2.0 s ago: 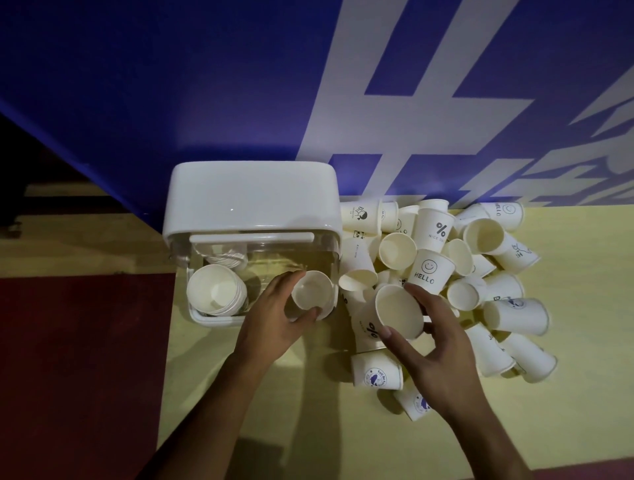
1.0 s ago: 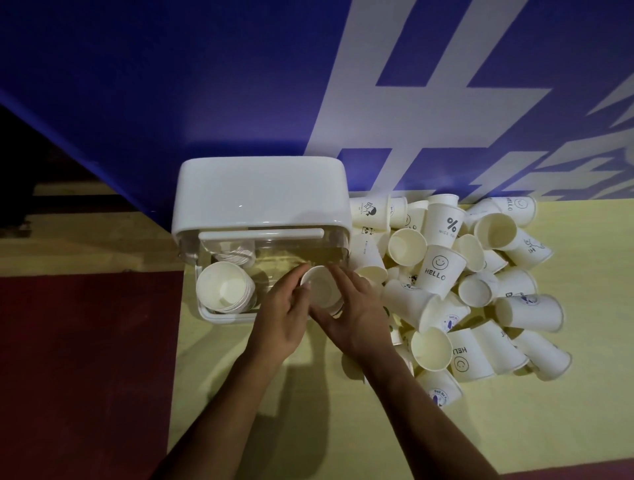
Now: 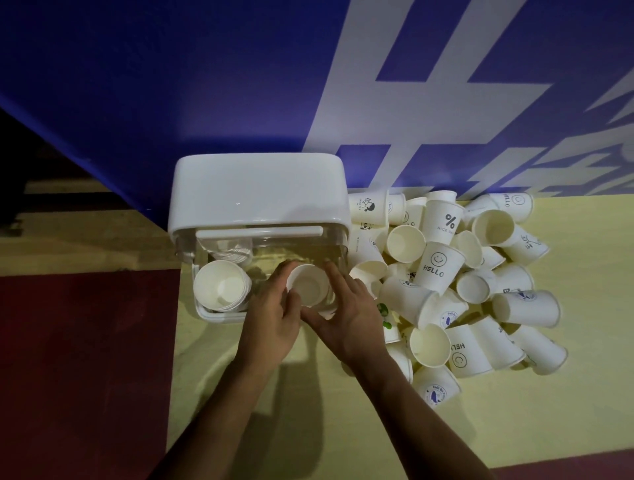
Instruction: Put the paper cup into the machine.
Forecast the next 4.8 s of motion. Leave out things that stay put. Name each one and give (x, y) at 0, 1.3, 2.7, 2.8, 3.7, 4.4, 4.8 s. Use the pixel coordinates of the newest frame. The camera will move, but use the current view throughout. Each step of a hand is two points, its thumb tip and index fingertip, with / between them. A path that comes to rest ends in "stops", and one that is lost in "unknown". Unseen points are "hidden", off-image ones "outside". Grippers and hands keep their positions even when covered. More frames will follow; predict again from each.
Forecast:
white paper cup with percent sign: (308, 286) (293, 283) (293, 283) hidden hidden hidden hidden
white paper cup: (494, 229) (483, 217) (397, 301) (350, 308) (309, 285) hidden hidden
white paper cup with bear print: (527, 245) (527, 245) (548, 292) (489, 304) (402, 311) (315, 280) (309, 285)
left hand: (294, 288)/(300, 261) (537, 234)/(520, 194) (461, 345)/(407, 271) (398, 349)/(353, 280) (329, 304)/(306, 265) (281, 277)/(288, 256) (283, 286)/(298, 262)
right hand: (296, 302)/(329, 261) (614, 303)/(611, 288) (542, 307)/(578, 267) (473, 321)/(511, 275) (393, 334)/(413, 284) (297, 303)/(320, 258) (289, 306)/(314, 264)

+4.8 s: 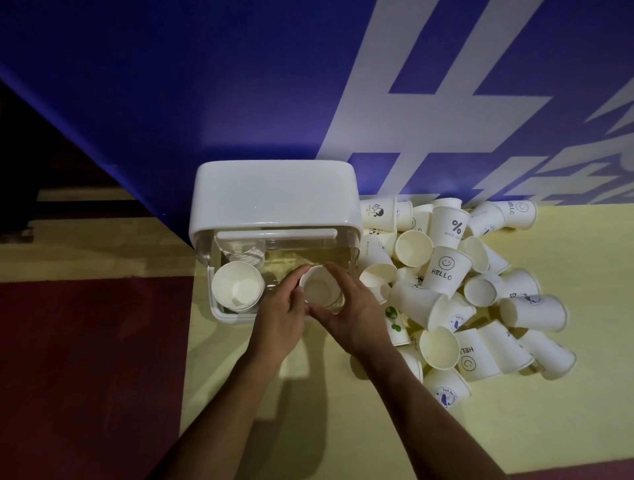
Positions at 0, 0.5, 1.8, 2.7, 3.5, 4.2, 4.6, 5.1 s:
white paper cup with blue logo: (485, 220) (485, 220) (520, 210) (540, 226) (417, 307) (324, 284) (323, 287) (313, 288)
white HELLO smiley paper cup: (518, 214) (518, 214) (518, 214) (532, 227) (499, 295) (401, 309) (407, 307) (348, 284)
left hand: (297, 287)/(311, 264) (325, 290)/(323, 262) (530, 228)/(520, 196) (564, 247)/(532, 206) (446, 334)/(411, 279) (345, 303)/(314, 254) (340, 304)/(315, 263) (303, 285)/(292, 258)
right hand: (303, 307)/(327, 267) (351, 303)/(365, 272) (572, 249)/(576, 231) (525, 236)/(538, 211) (500, 318)/(499, 265) (397, 337)/(415, 274) (402, 333)/(421, 279) (334, 307)/(360, 257)

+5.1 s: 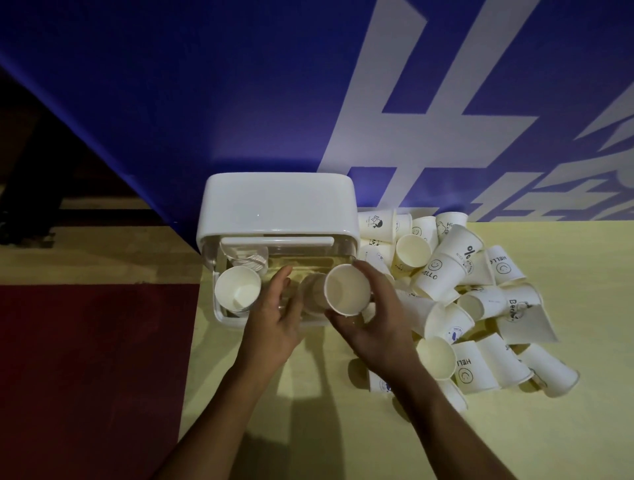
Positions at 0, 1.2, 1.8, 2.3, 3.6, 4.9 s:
white HELLO smiley paper cup: (344, 290) hidden (328, 284) (328, 284) hidden hidden
white HELLO smiley paper cup: (503, 265) (503, 265) (517, 271) (506, 275) (318, 307) (304, 291)
white paper cup with blue logo: (527, 325) (527, 325) (527, 325) (531, 325) (439, 305) (330, 285)
left hand: (301, 290)/(292, 264) (375, 283)/(376, 258) (518, 269)/(539, 256) (502, 279)/(520, 266) (349, 335)/(317, 279) (292, 293)/(288, 266)
right hand: (330, 312)/(355, 264) (410, 303)/(419, 273) (605, 337)/(611, 315) (549, 326)/(553, 309) (424, 325)/(452, 283) (314, 304)/(336, 263)

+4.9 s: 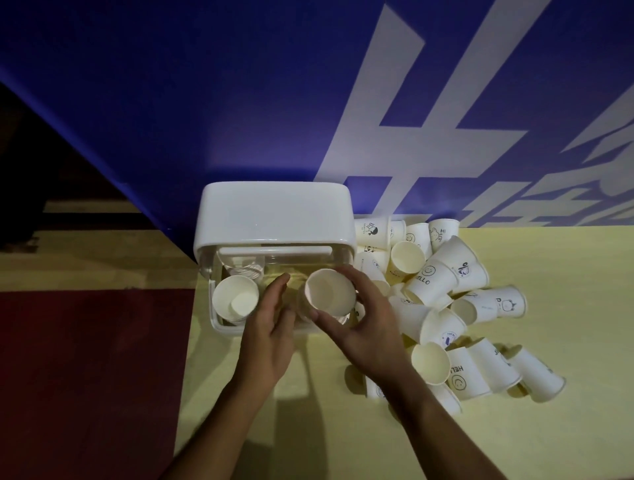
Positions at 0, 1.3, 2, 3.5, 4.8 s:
white paper cup with percent sign: (455, 255) (455, 255) (509, 237) (295, 306) (312, 298)
white printed paper cup: (536, 374) (536, 374) (536, 374) (372, 310) (343, 289)
left hand: (290, 301)/(286, 275) (518, 309)/(508, 270) (528, 252)/(495, 216) (317, 332)/(285, 282) (302, 326)/(291, 277)
right hand: (313, 313)/(335, 272) (554, 361)/(553, 352) (563, 419)/(560, 367) (358, 335)/(386, 285) (330, 313)/(358, 268)

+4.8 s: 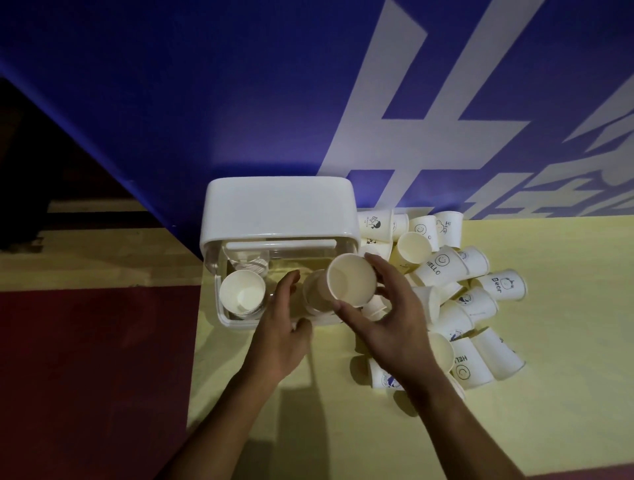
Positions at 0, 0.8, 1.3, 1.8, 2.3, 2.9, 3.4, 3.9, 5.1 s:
white printed paper cup: (349, 281) (325, 292) (325, 291) (325, 291) (325, 291) (325, 291) hidden hidden hidden
white HELLO smiley paper cup: (441, 268) (441, 268) (441, 268) (441, 254) (500, 231) (445, 263) (319, 304) (326, 288) (311, 297)
white paper cup with bear print: (498, 353) (498, 353) (498, 353) (498, 353) (498, 351) (532, 314) (413, 317) (395, 309) (332, 279)
left hand: (308, 318)/(296, 271) (304, 293)/(311, 268) (371, 290)/(369, 264) (471, 277)/(452, 236) (517, 252)/(497, 212) (472, 280)/(429, 237) (339, 330)/(308, 276) (346, 306)/(314, 262) (294, 277)/(299, 258)
right hand: (336, 305)/(363, 260) (310, 311)/(333, 270) (416, 321)/(418, 301) (584, 348)/(584, 339) (499, 376)/(506, 348) (529, 330)/(555, 305) (403, 336)/(430, 287) (389, 327)/(413, 280) (314, 298)/(342, 257)

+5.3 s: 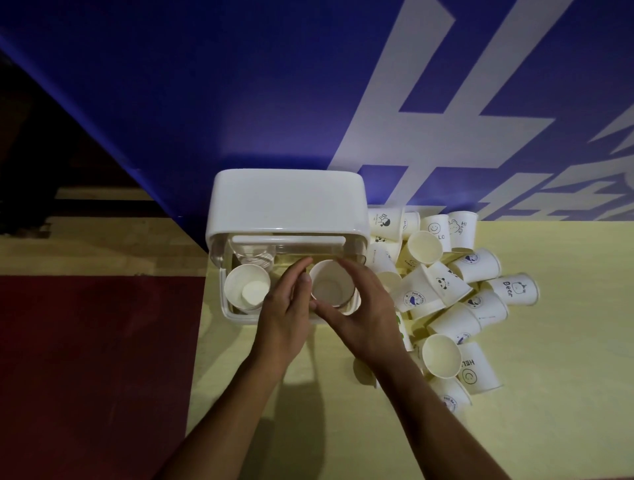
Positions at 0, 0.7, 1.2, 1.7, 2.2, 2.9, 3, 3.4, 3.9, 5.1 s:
white paper cup with bear print: (331, 284) (330, 288) (328, 268) (322, 252) stops
white paper cup with blue logo: (416, 293) (416, 293) (416, 293) (416, 293) (416, 293) (463, 270) (480, 265) (473, 271) (398, 291) (324, 295)
white paper cup with bear print: (515, 289) (515, 289) (515, 289) (515, 289) (515, 289) (515, 289) (515, 289) (505, 288) (546, 280) (371, 297)
left hand: (303, 274)/(311, 257) (312, 288)/(320, 287) (314, 274)/(321, 274) (302, 250)/(313, 266) (402, 307)/(385, 270) (493, 285)/(452, 248) (514, 277)/(472, 241) (505, 286)/(473, 247) (432, 304)/(394, 267) (345, 312)/(312, 274)
right hand: (312, 302)/(335, 262) (315, 315)/(345, 273) (317, 286)/(340, 265) (309, 263)/(334, 248) (435, 322)/(442, 302) (571, 331)/(568, 330) (558, 308)/(548, 325) (523, 273)/(512, 295) (553, 273)/(544, 278) (357, 317)/(382, 279)

